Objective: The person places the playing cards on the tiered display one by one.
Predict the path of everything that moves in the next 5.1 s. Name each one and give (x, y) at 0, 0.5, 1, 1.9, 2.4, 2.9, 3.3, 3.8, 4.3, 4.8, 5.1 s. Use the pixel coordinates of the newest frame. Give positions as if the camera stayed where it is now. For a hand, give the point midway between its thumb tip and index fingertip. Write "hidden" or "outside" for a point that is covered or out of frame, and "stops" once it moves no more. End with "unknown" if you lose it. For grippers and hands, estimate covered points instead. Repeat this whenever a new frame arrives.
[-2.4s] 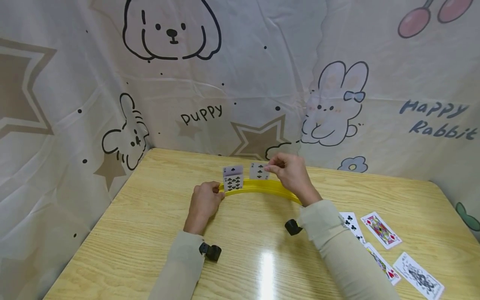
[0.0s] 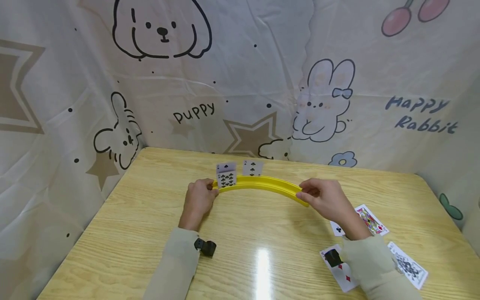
three of diamonds card: (341, 269) (341, 269) (341, 269) (341, 269) (341, 269) (341, 268) (341, 269) (340, 270) (337, 262) (324, 248) (318, 237)
right hand: (297, 191) (310, 204) (316, 218) (330, 243) (330, 248) (330, 250) (330, 249) (331, 248) (331, 241) (324, 232) (322, 225)

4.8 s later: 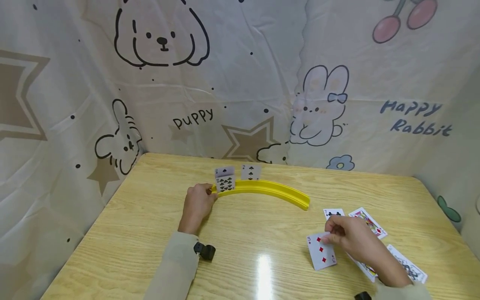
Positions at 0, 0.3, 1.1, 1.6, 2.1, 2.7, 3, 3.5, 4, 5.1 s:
three of diamonds card: (321, 250) (315, 239) (300, 219) (288, 210) (278, 204) (266, 196) (262, 193) (258, 188) (252, 183) (250, 183)
right hand: (322, 234) (319, 227) (306, 211) (295, 206) (285, 199) (274, 191) (270, 189) (265, 184) (259, 180) (256, 180)

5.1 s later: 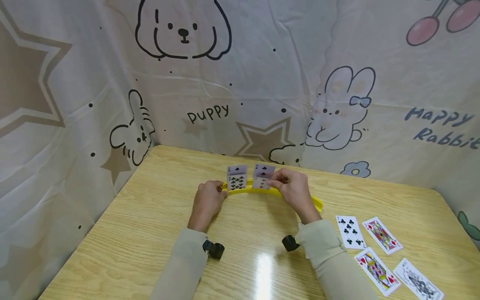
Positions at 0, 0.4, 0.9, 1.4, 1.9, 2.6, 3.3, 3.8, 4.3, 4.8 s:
right hand: (269, 181) (268, 181) (273, 182) (294, 192) (313, 195) (334, 206) (344, 215) (348, 218) stops

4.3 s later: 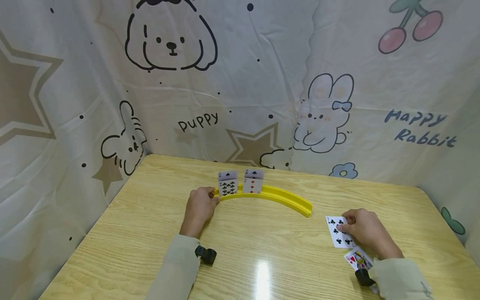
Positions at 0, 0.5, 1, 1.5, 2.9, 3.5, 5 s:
seven of clubs card: (341, 232) (339, 233) (335, 230) (323, 219) (297, 191) (290, 183) (281, 180)
right hand: (337, 219) (338, 220) (337, 216) (328, 209) (306, 187) (299, 180) (287, 178)

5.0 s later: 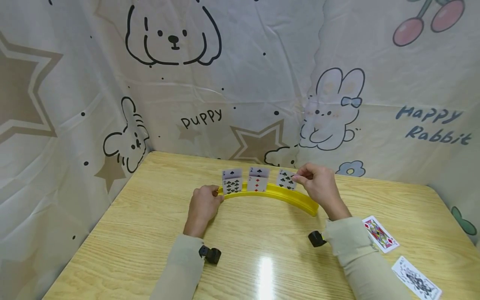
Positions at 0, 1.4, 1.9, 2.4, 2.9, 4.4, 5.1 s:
queen of hearts card: (377, 274) (377, 274) (377, 274) (377, 274) (377, 274) (391, 289) (379, 274)
right hand: (293, 177) (315, 193) (333, 209) (347, 227) (357, 242) (363, 252) (360, 242)

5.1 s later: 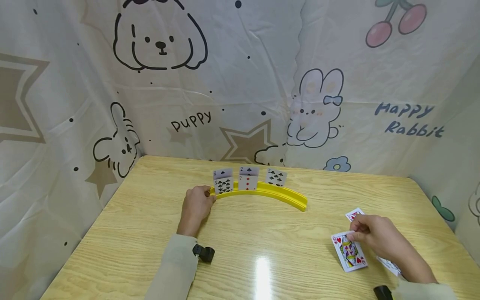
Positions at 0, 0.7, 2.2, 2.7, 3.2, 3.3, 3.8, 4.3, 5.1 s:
queen of hearts card: (349, 251) (331, 228) (287, 192) (279, 187) (275, 186) stops
right hand: (346, 233) (333, 218) (295, 187) (286, 183) (282, 183) (281, 183) (280, 182) (279, 185) (288, 187)

